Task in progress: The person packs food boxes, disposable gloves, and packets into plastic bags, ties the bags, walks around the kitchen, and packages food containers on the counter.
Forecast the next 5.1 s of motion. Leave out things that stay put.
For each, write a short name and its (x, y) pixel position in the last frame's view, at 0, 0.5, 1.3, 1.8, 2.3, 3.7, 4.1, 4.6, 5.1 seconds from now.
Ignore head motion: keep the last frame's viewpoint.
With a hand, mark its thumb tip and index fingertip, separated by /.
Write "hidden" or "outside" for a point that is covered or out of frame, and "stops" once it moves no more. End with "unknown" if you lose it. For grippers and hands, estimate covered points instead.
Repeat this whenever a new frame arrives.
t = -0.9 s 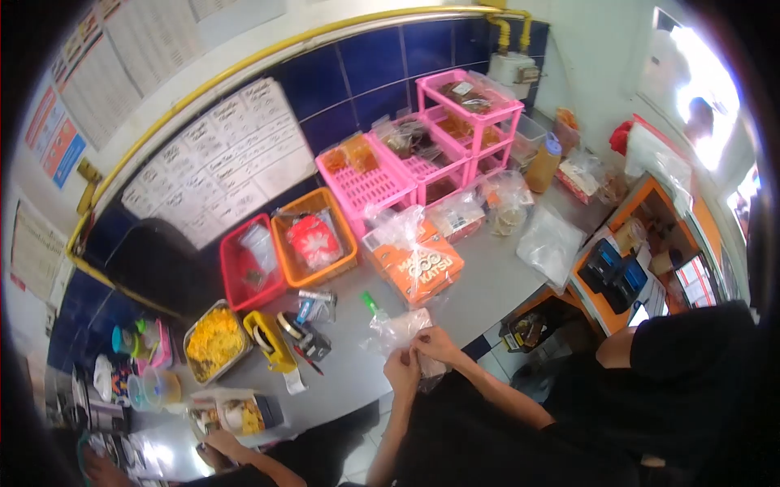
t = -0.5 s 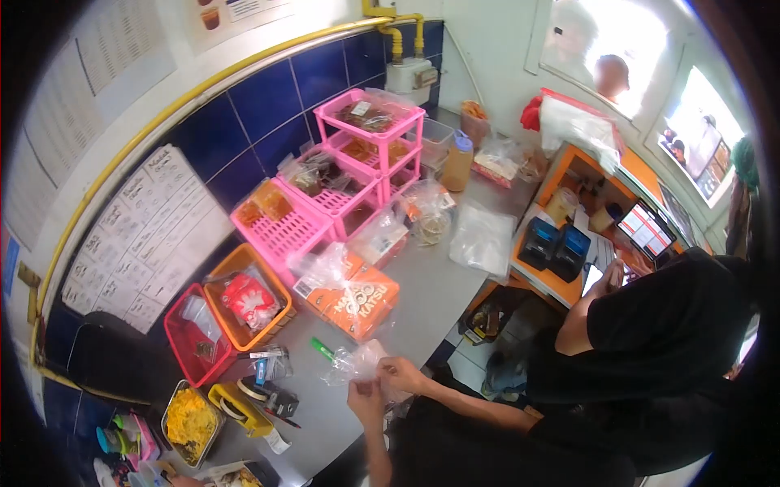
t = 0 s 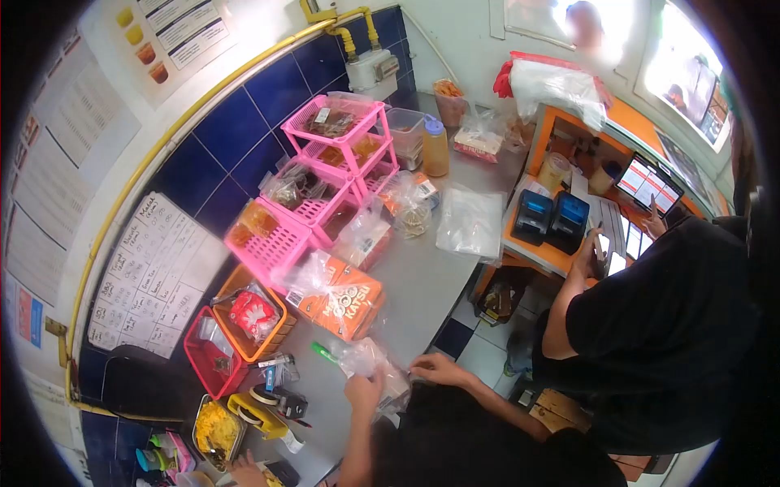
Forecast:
beige food box in a tied clear plastic bag: (377, 371) (429, 366) (426, 282) (427, 291) stops
left hand: (380, 370)/(368, 376) (420, 347)/(411, 345) (389, 274)/(393, 278) (405, 249)/(404, 247) (406, 255)/(404, 257) (358, 240)/(356, 220) (355, 247)/(355, 224) (356, 246)/(356, 222) (337, 288)/(323, 274)
right hand: (413, 371)/(412, 370) (480, 387)/(476, 386) (457, 307)/(456, 306) (409, 208)/(420, 193) (406, 211)/(418, 189) (409, 210)/(412, 196) (410, 213)/(417, 195) (413, 285)/(422, 268) (410, 288)/(420, 275)

